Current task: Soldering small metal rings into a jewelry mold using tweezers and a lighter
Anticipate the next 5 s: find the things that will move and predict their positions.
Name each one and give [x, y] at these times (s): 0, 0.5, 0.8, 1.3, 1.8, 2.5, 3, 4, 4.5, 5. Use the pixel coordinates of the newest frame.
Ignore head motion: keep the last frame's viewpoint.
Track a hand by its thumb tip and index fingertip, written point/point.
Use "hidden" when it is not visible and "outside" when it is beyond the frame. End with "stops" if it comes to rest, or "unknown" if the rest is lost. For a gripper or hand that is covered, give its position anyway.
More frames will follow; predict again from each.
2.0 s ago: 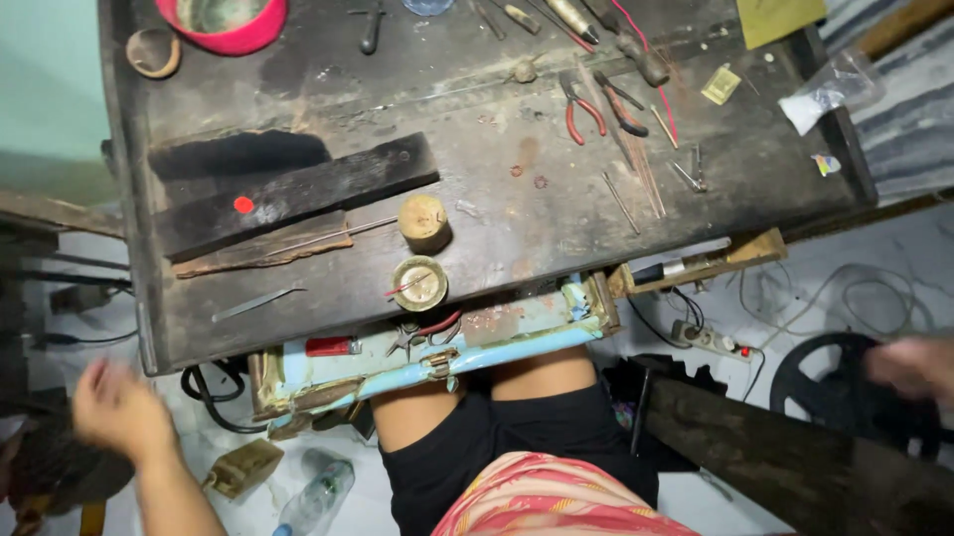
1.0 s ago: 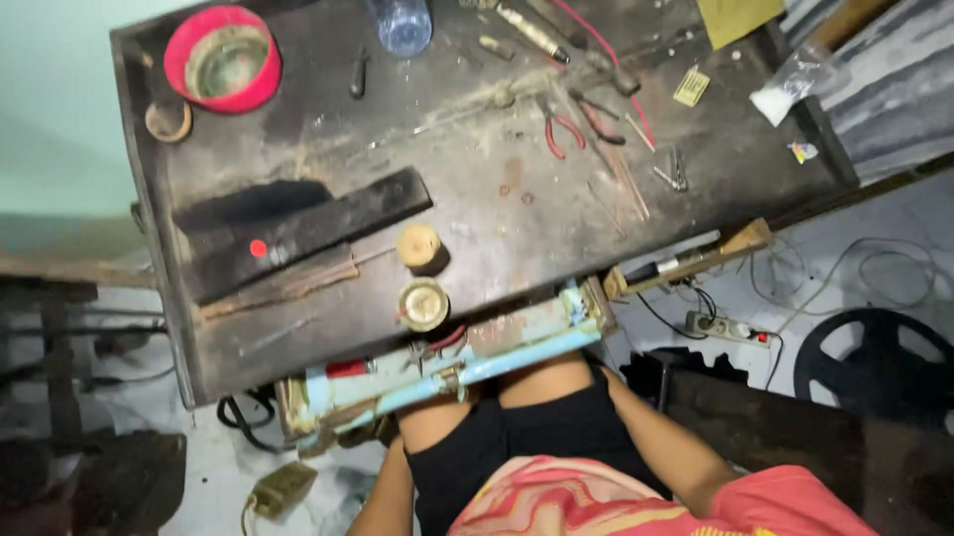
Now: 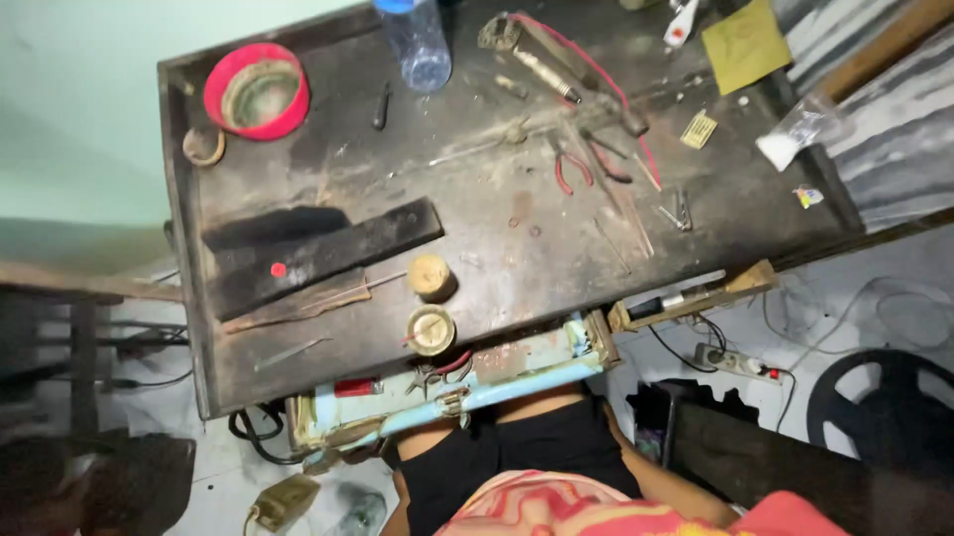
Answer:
light blue drawer: [450, 381] [450, 381] [434, 433] [449, 466] [456, 461] stops
metal tweezers: [291, 353] [291, 353] [291, 353] [291, 353] [291, 376] [261, 334] [277, 335] [299, 343] [354, 380] [349, 404]
small beaded metal ring: [279, 270] [279, 270] [279, 270] [279, 270] [279, 270] [279, 270] [275, 302] [312, 313] [383, 371] [382, 409]
left hand: [433, 427]/[427, 423] [380, 497]/[375, 499] [465, 452]/[442, 423] outside/[460, 535] [291, 390]/[287, 381] [263, 355]/[260, 350] [280, 353]/[281, 346] [297, 358]/[303, 353] [352, 386]/[370, 380] [351, 391]/[364, 396]
right hand: [605, 389]/[613, 395] [630, 407]/[636, 422] [563, 413]/[580, 432] [530, 400]/[547, 411] [476, 353]/[496, 373] [485, 341]/[499, 365] [481, 341]/[502, 369] [484, 340]/[502, 366] stops

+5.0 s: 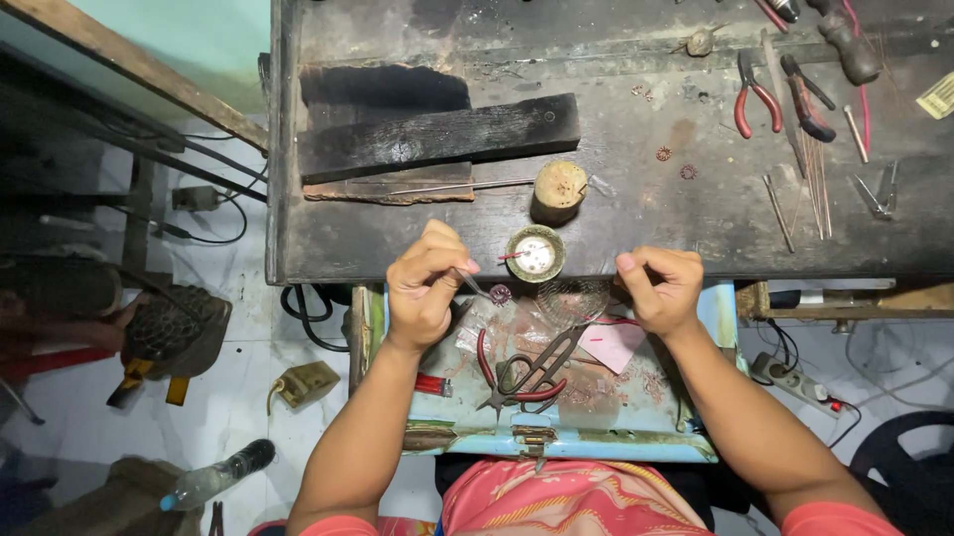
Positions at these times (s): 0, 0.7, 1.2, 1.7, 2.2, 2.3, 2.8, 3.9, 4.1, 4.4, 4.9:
metal tweezers: [465, 277] [469, 288] [453, 223] [454, 210] [543, 120] [545, 118] [497, 165] [436, 228] stops
small beaded metal ring: [499, 295] [503, 310] [486, 207] [482, 187] [575, 105] [575, 101] [563, 112] stops
small copper ring: [663, 153] [663, 153] [663, 153] [663, 153] [663, 153] [663, 153] [663, 153] [668, 150] [648, 175] [589, 236] [592, 231]
left hand: [469, 263]/[479, 273] [471, 266]/[480, 279] [438, 226]/[448, 228] [439, 220]/[448, 218] [530, 129]/[535, 127] [531, 131]/[534, 127] [480, 178]/[486, 172] [527, 284]/[505, 235] [518, 281]/[504, 242] [549, 294]/[511, 232] [528, 279]/[506, 225]
right hand: [620, 251]/[631, 288] [620, 251]/[631, 288] [615, 252]/[625, 286] [606, 256]/[619, 289] [606, 253]/[615, 283] [607, 252]/[617, 283] [608, 251]/[616, 277] [655, 168]/[665, 135] [639, 185]/[653, 154] [586, 240]/[596, 220] [587, 236]/[598, 216]

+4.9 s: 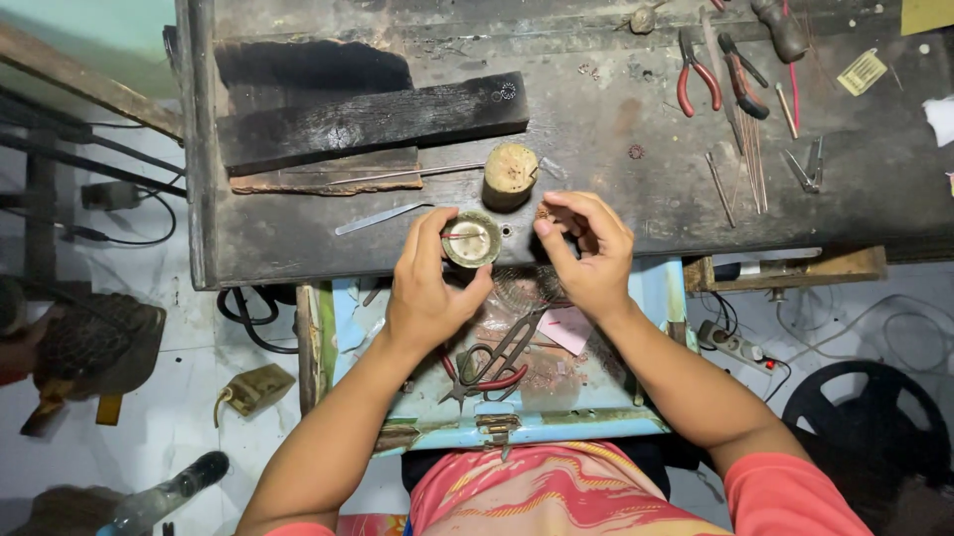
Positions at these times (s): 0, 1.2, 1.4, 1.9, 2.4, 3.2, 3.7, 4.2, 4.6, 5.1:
small copper ring: [544, 213] [528, 219] [526, 220] [528, 219] [527, 220] [527, 223] [528, 223] [527, 226] stops
thin red-handled wire applicator: [459, 237] [459, 237] [459, 237] [459, 237] [469, 235] [471, 236] [473, 240] [474, 244] [486, 246] [489, 246]
left hand: [482, 265]/[456, 210] [481, 274]/[459, 208] [489, 273]/[463, 211] [471, 255]/[448, 227] [447, 243]/[447, 242] [451, 242]/[448, 244] [452, 244]/[452, 247] [456, 248]/[455, 252] [465, 251]/[464, 257] [476, 251]/[473, 255]
right hand: [540, 218]/[549, 198] [525, 225]/[525, 206] [525, 225]/[522, 207] [527, 225]/[524, 209] [524, 228]/[523, 210] [524, 230]/[525, 213] [524, 230]/[525, 210] [522, 232]/[523, 216] [521, 239]/[523, 224] [519, 242]/[524, 221]

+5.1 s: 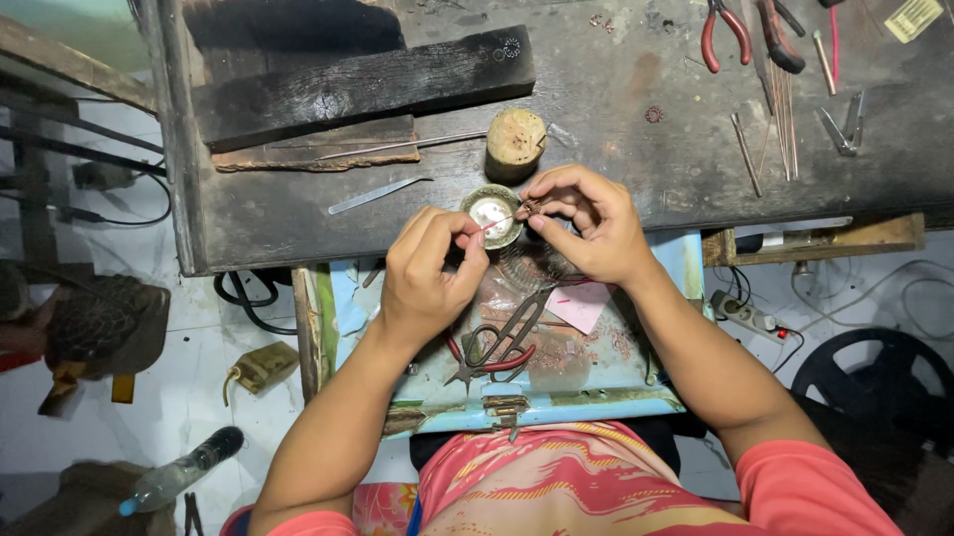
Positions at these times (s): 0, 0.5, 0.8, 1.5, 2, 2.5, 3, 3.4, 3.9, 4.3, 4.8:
thin red-handled wire applicator: [493, 223] [496, 225] [495, 224] [471, 216] [477, 224] [487, 228] [494, 228] [495, 228] [495, 228] [495, 228] [471, 218]
left hand: [479, 230]/[476, 234] [480, 232]/[479, 234] [478, 231]/[478, 233] [454, 223]/[451, 229] [461, 230]/[458, 235] [471, 233]/[470, 240] [480, 235]/[479, 242] [479, 235]/[478, 242] [478, 235]/[480, 239] [480, 235]/[482, 239] [453, 226]/[450, 231]

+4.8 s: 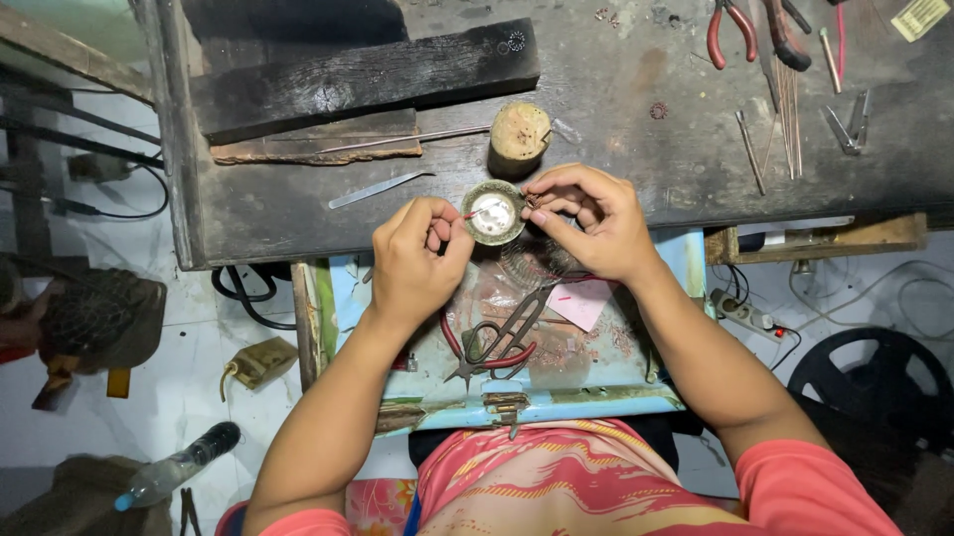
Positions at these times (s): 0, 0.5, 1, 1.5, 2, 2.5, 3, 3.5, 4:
thin red-handled wire applicator: [474, 213] [479, 216] [478, 218] [484, 223] [495, 224] [496, 224] [476, 216] [474, 213] [484, 220]
left hand: [455, 221]/[452, 227] [463, 225]/[460, 230] [462, 226]/[459, 232] [465, 230]/[462, 235] [477, 232]/[479, 239] [480, 231]/[480, 238] [460, 224]/[457, 228] [457, 220]/[456, 225] [465, 230]/[462, 235]

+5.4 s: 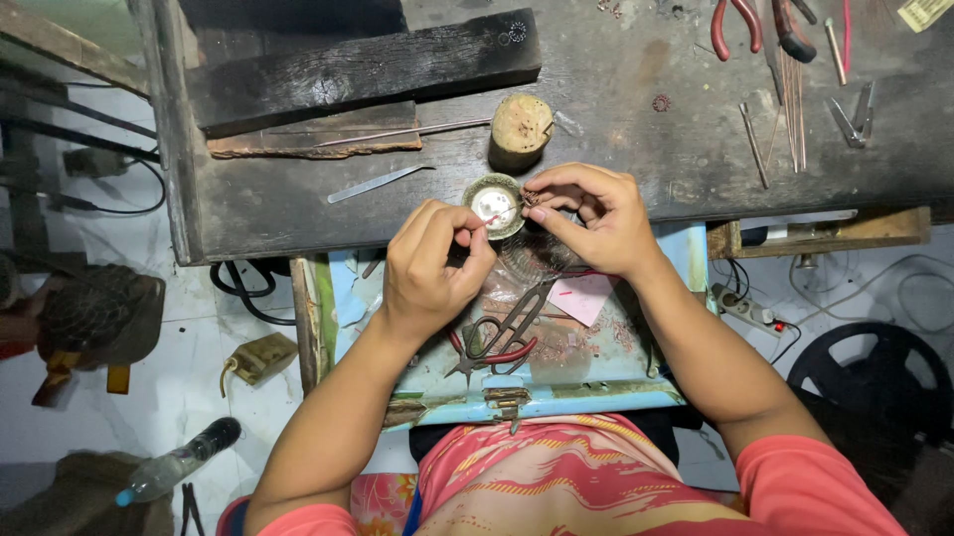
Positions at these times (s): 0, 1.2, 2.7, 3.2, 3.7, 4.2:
thin red-handled wire applicator: [496, 217] [480, 210] [494, 218] [497, 218] [498, 219] [477, 210]
left hand: [479, 226]/[480, 232] [463, 219]/[459, 224] [475, 226]/[474, 232] [478, 225]/[477, 232] [478, 224]/[477, 231] [458, 218]/[455, 224]

